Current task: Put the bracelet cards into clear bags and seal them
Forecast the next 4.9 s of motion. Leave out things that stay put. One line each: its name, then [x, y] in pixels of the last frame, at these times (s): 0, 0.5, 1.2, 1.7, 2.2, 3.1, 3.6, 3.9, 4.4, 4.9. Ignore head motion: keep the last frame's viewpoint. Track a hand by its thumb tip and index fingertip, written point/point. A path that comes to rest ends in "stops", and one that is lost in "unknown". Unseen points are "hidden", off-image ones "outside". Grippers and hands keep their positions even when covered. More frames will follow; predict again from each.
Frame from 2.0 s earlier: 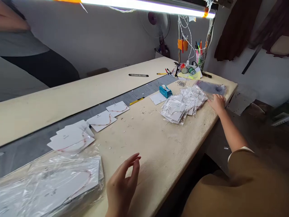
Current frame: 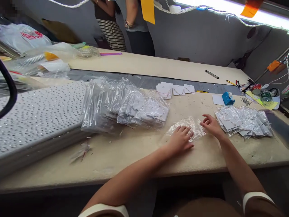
clear plastic bag with recycling mark: [185, 130] [187, 131] [183, 122] [185, 123] [182, 123] [181, 118] [182, 120] [184, 124] [192, 123] [204, 128]
white bracelet card: [190, 89] [190, 89] [200, 82] [200, 151] [195, 147] [198, 129] [196, 128] [195, 124] [192, 122] [207, 127]
left hand: [193, 145]/[193, 135] [194, 152]/[193, 149] [190, 135]/[191, 137] [191, 133]/[191, 135] [191, 130]/[192, 132] [184, 128]/[193, 119] [191, 132]/[196, 122] [189, 128]/[192, 119] [189, 125]/[188, 125] [198, 124]/[198, 123]
right hand: [201, 122]/[202, 115] [193, 87]/[194, 84] [204, 83]/[204, 82] [209, 155]/[210, 161] [203, 149]/[202, 154] [209, 133]/[206, 135] [203, 129]/[200, 131] [206, 127]/[204, 120] [205, 122]/[206, 121] [211, 116]/[212, 116]

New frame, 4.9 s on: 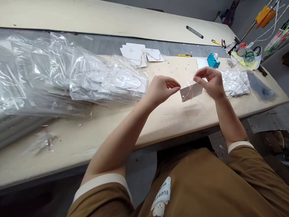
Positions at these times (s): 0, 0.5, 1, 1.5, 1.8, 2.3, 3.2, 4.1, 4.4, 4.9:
clear plastic bag with recycling mark: [187, 92] [192, 91] [196, 79] [197, 89] [183, 106] [183, 103] [184, 103] [187, 106] [187, 112] [189, 120]
white bracelet card: [191, 92] [195, 89] [192, 94] [191, 89] [179, 95] [179, 93] [179, 93] [179, 93] [180, 99] [181, 107]
left hand: [181, 88]/[181, 89] [188, 90]/[186, 93] [188, 68]/[183, 60] [186, 92]/[185, 91] [184, 120]/[187, 116] [194, 109]/[198, 100] [195, 112]/[197, 102] [187, 132]/[188, 129] [184, 136]/[186, 136] [187, 144]/[191, 145]
right hand: [193, 78]/[195, 77] [199, 70]/[202, 70] [200, 41]/[204, 44] [211, 85]/[212, 85] [205, 122]/[203, 122] [193, 120]/[192, 122] [197, 125]/[196, 127] [226, 95]/[226, 94] [229, 99]/[236, 91] [231, 127]/[240, 113]

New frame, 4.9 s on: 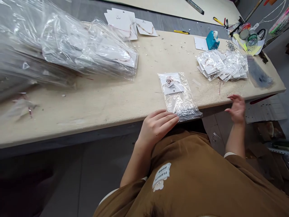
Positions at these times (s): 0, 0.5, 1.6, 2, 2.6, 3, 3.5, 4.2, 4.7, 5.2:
clear plastic bag with recycling mark: [179, 96] [175, 92] [174, 88] [175, 88] [173, 89] [177, 86] [185, 82] hidden hidden hidden
white bracelet card: [172, 83] [172, 90] [173, 90] [174, 89] [172, 89] [174, 87] [180, 84] hidden hidden hidden
clear plastic bag with recycling mark: hidden hidden hidden hidden hidden hidden hidden [257, 77] [221, 72] [177, 66]
left hand: [176, 120]/[179, 121] [167, 103]/[169, 103] [158, 80]/[154, 73] [176, 86]/[174, 73] [173, 86]/[167, 75] [173, 98]/[174, 97] [166, 96]/[171, 91] [166, 95]/[172, 91] [198, 89]/[191, 66] [159, 55]/[156, 52]
right hand: [223, 109]/[233, 95] [194, 98]/[194, 99] [184, 80]/[186, 72] [169, 85]/[170, 74] [171, 84]/[173, 75] [202, 76]/[193, 74] [195, 79]/[192, 78] [253, 86]/[249, 87] [231, 42]/[230, 53] [193, 36]/[194, 43]

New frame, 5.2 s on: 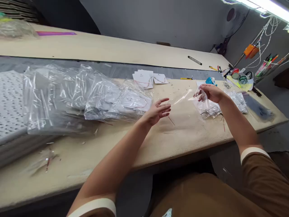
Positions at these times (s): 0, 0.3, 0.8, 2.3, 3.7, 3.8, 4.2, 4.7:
clear plastic bag with recycling mark: [186, 108] [176, 112] [173, 112] [174, 100] [176, 104] [175, 103] [174, 104] [173, 103]
white bracelet card: [160, 78] [160, 78] [162, 76] [199, 110] [205, 109] [206, 107] [201, 112] [203, 110]
left hand: [172, 105]/[169, 99] [168, 103]/[160, 99] [167, 103]/[161, 100] [170, 115]/[173, 116] [178, 125]/[176, 125] [177, 120]/[178, 122] [181, 121]/[180, 117] [179, 116]/[178, 116]
right hand: [198, 88]/[199, 91] [179, 81]/[180, 84] [167, 76]/[166, 77] [196, 117]/[194, 110] [207, 113]/[207, 109] [210, 111]/[210, 109] [204, 115]/[203, 111] [206, 113]/[205, 109]

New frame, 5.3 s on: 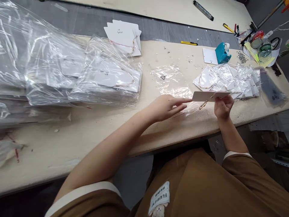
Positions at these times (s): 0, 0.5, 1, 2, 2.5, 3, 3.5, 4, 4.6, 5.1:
clear plastic bag with recycling mark: [172, 87] [172, 87] [172, 88] [178, 90] [178, 91] [173, 89] [174, 84] [177, 83] [184, 84] [190, 69]
white bracelet card: [210, 96] [202, 108] [201, 111] [202, 117] [216, 117] [195, 109] [192, 101] [188, 91] [184, 82] [188, 88]
left hand: [185, 107]/[189, 102] [181, 107]/[180, 109] [183, 104]/[181, 105] [185, 103]/[186, 104] [186, 104]/[187, 105] [187, 104]/[187, 104] [184, 102]/[193, 95] [181, 93]/[183, 88] [179, 75]/[183, 74] [177, 24]/[186, 25]
right hand: [215, 98]/[215, 94] [208, 106]/[202, 108] [208, 108]/[202, 111] [212, 117]/[208, 111] [221, 124]/[220, 119] [203, 118]/[193, 114] [199, 105]/[190, 96] [195, 97]/[198, 98] [197, 77]/[209, 75] [206, 43]/[219, 27]

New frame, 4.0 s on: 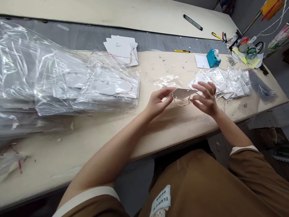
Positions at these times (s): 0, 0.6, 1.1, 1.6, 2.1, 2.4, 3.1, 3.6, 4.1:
clear plastic bag with recycling mark: [173, 87] [179, 88] [183, 74] [191, 76] [173, 96] [173, 95] [173, 95] [173, 94] [175, 98]
white bracelet card: [184, 94] [179, 86] [182, 91] [191, 75] [167, 86] stops
left hand: [177, 96]/[178, 91] [173, 80]/[177, 79] [168, 39]/[175, 39] [180, 88]/[191, 83] [184, 109]/[188, 100] [185, 112]/[190, 102] [185, 112]/[190, 101] [186, 113]/[191, 100] [182, 135]/[181, 124]
right hand: [191, 99]/[193, 100] [190, 81]/[201, 79] [194, 52]/[203, 39] [201, 72]/[206, 72] [192, 116]/[188, 115] [188, 117]/[188, 119] [188, 115]/[189, 118] [241, 140]/[244, 143] [217, 143]/[217, 142]

